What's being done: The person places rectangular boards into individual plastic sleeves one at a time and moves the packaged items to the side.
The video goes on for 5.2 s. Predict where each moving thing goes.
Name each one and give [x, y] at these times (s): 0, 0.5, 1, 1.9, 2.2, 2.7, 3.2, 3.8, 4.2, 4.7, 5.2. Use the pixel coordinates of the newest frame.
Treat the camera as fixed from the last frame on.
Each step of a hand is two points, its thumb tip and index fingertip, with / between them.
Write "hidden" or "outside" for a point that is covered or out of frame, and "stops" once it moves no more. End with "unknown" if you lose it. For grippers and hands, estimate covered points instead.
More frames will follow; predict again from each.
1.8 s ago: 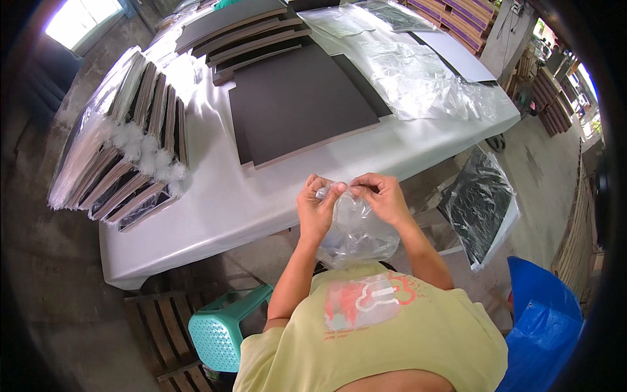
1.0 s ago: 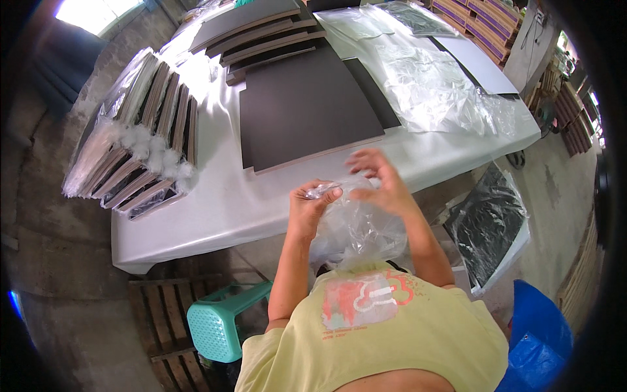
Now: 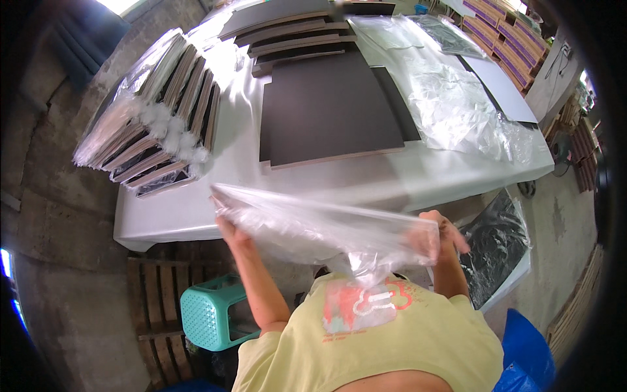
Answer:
bunch of clear plastic sleeves: [279, 240] hidden hidden [291, 251] [298, 243] [296, 240] [285, 230] [284, 233] [283, 235] [281, 237] [276, 210]
black and white board: [331, 110] [331, 110] [331, 110] [331, 110] [328, 102] [324, 110] [320, 106] [330, 145] [334, 145] [334, 142] [342, 185]
clear plastic sleeve: [328, 230] [324, 224] [418, 215] [344, 199] [338, 160] [339, 190] [324, 165] [338, 214] [335, 204] [339, 198] [336, 202]
left hand: [210, 198]/[227, 184] [198, 214]/[217, 189] [276, 241]/[296, 234] [273, 218]/[267, 202] [270, 175]/[262, 160] [267, 199]/[266, 184] [253, 171]/[255, 160] [274, 217]/[270, 209] [261, 198]/[260, 195] [268, 187]/[265, 184] [202, 161]/[213, 150]
right hand: [458, 251]/[424, 242] [422, 245]/[402, 225] [472, 159]/[456, 139] [410, 192]/[410, 185] [397, 147]/[405, 135] [410, 169]/[415, 157] [389, 150]/[398, 144] [411, 210]/[420, 206] [411, 198]/[415, 195] [409, 179]/[409, 178] [444, 142]/[435, 129]

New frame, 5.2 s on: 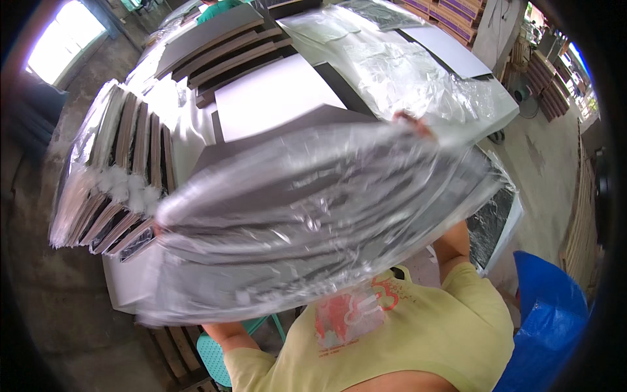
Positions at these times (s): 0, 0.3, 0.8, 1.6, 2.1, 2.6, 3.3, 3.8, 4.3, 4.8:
bunch of clear plastic sleeves: [255, 245] [243, 226] [264, 271] [275, 295] [280, 306] hidden hidden [433, 229] [454, 224] [362, 239]
black and white board: [313, 206] [239, 65] [282, 152] [319, 200] [316, 195] [340, 206] [490, 202] [479, 206] stops
clear plastic sleeve: [313, 225] [238, 49] [270, 115] [318, 200] [316, 195] [339, 206] [489, 202] [478, 206] [484, 206] [484, 206]
left hand: [165, 223]/[173, 206] [161, 133]/[152, 129] [214, 194]/[200, 190] [263, 294]/[259, 286] [246, 274]/[250, 269] [284, 266]/[282, 272] [415, 233]/[411, 234] [438, 211]/[436, 200] [455, 206]/[440, 185] [359, 229]/[357, 223]
right hand: [407, 127]/[393, 116] [363, 60]/[366, 52] [364, 145]/[370, 109] [417, 238]/[416, 228] [415, 205]/[423, 198] [401, 212]/[410, 203] [489, 270]/[487, 272] [484, 253]/[485, 256] [435, 246]/[435, 212] [359, 216]/[363, 215]

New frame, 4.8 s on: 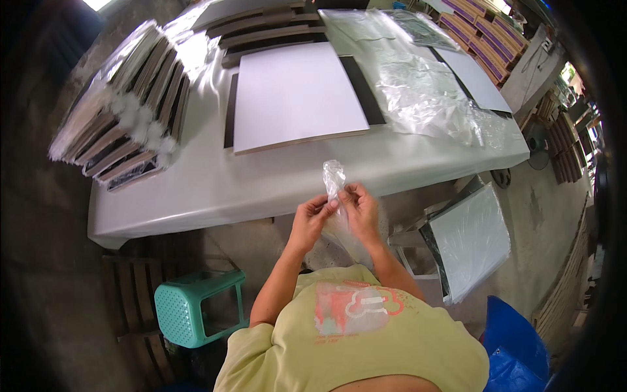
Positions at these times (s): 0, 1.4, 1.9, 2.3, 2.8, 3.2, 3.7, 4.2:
bunch of clear plastic sleeves: [338, 216] [313, 204] [298, 212] [292, 208] [210, 278] [225, 229] [295, 218] [252, 220]
clear plastic sleeve: hidden hidden hidden [302, 180] [365, 237] [313, 226] [315, 196] [301, 193]
left hand: [338, 203]/[338, 200] [325, 190]/[324, 179] [292, 184]/[289, 179] [262, 179]/[273, 175] [153, 300]/[147, 318] [285, 178]/[271, 161] [309, 184]/[307, 174] [192, 210]/[218, 179]
right hand: [341, 192]/[346, 194] [337, 187]/[338, 178] [301, 171]/[301, 164] [304, 157]/[299, 162] [459, 183]/[459, 181] [308, 163]/[312, 163] [329, 151]/[318, 163] [416, 195]/[397, 188]

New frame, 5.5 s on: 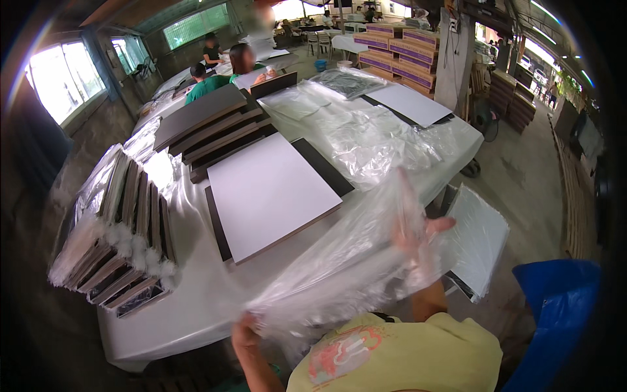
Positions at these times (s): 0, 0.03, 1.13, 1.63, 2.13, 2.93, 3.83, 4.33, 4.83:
bunch of clear plastic sleeves: hidden hidden [260, 320] [280, 325] [278, 330] [270, 323] [243, 317] [259, 332] [242, 335]
black and white board: [269, 194] [269, 194] [269, 193] [281, 223] [294, 226] [290, 224] [284, 243] [287, 264] [291, 275]
clear plastic sleeve: [343, 265] [335, 266] [284, 240] [311, 279] [317, 290] [306, 272] [307, 286] [310, 304] [303, 304]
left hand: [247, 314]/[249, 305] [235, 314]/[236, 302] [239, 270]/[233, 261] [254, 315]/[249, 308] [254, 315]/[246, 309] [238, 289]/[234, 285] [235, 291]/[232, 290] [258, 323]/[251, 315] [228, 325]/[227, 318]
right hand: [421, 260]/[395, 244] [412, 273]/[385, 258] [341, 215]/[338, 199] [368, 239]/[370, 234] [381, 264]/[380, 255] [361, 228]/[361, 224] [351, 223]/[351, 220] [365, 260]/[363, 255] [380, 261]/[380, 252]

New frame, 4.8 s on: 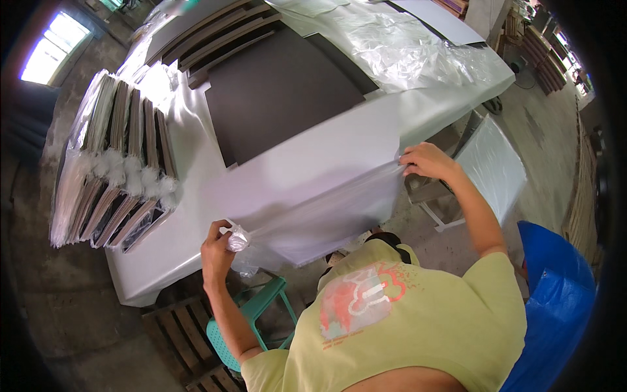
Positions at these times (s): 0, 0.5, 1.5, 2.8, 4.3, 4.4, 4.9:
bunch of clear plastic sleeves: [250, 255] [264, 253] [529, 75] [543, 86] [403, 200] [387, 206] [324, 224]
black and white board: [309, 181] [369, 207] [563, 150] [569, 168] [490, 176] stops
clear plastic sleeve: [318, 216] [366, 201] [565, 157] [569, 169] [490, 176] stops
clear plastic sleeve: hidden hidden hidden hidden [415, 172] [406, 176] [335, 208]
left hand: [233, 244]/[232, 236] [224, 232]/[229, 225] [546, 63]/[543, 39] [560, 143]/[573, 150] [378, 181]/[367, 169] [352, 193]/[342, 182] [317, 186]/[315, 182]
right hand: [407, 173]/[407, 163] [470, 185]/[477, 175] unknown

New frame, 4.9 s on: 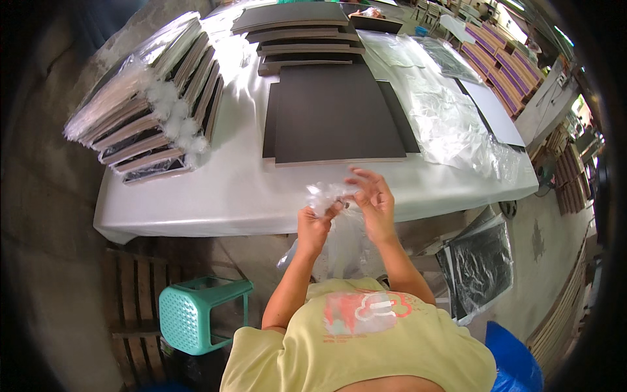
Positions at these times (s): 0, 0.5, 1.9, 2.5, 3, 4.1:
bunch of clear plastic sleeves: [333, 240] [308, 232] [253, 260] [288, 263] [234, 244] [282, 232]
clear plastic sleeve: [348, 230] [314, 213] [302, 248] [404, 229] [322, 220] [341, 190]
left hand: [340, 207]/[339, 203] [307, 195]/[303, 195] [190, 200]/[208, 184] [240, 213]/[257, 195] [238, 227]/[246, 200] [270, 186]/[271, 178]
right hand: [349, 192]/[359, 174] [310, 203]/[316, 190] [408, 281]/[393, 269] [439, 202]/[426, 176] [420, 238]/[407, 198] [413, 185]/[415, 171]

